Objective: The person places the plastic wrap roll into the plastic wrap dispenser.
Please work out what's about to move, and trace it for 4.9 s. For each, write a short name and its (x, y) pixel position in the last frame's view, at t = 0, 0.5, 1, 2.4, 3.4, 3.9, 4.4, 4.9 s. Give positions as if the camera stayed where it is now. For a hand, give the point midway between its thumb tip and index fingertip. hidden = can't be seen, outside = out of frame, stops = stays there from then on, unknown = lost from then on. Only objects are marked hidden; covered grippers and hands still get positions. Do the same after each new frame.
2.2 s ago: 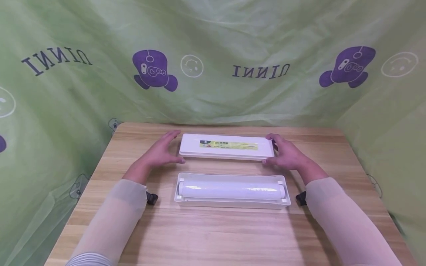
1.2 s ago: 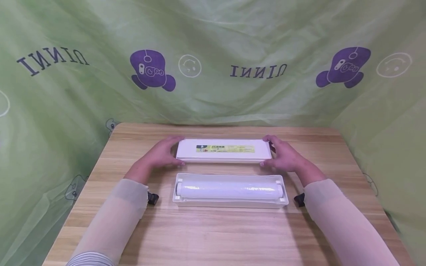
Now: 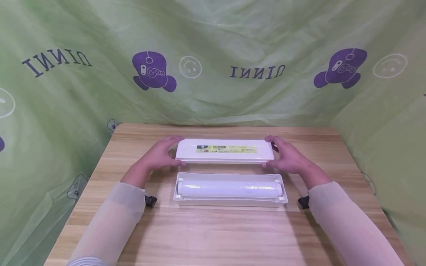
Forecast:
white dispenser lid with yellow-green label: (225, 150) (226, 152) (227, 155) (229, 163) (230, 169) (230, 173) (231, 176) (231, 179)
right hand: (265, 153) (268, 156) (268, 159) (273, 167) (276, 173) (276, 177) (277, 180) (277, 183)

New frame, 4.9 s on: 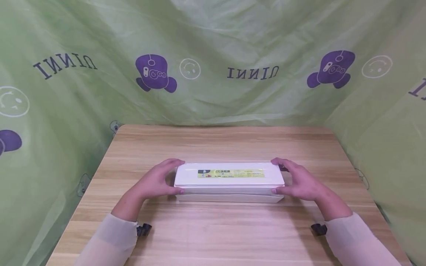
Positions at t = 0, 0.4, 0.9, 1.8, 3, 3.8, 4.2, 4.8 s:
right hand: (273, 177) (274, 179) (274, 182) (274, 184) (274, 180) (272, 180) (267, 185) (269, 185)

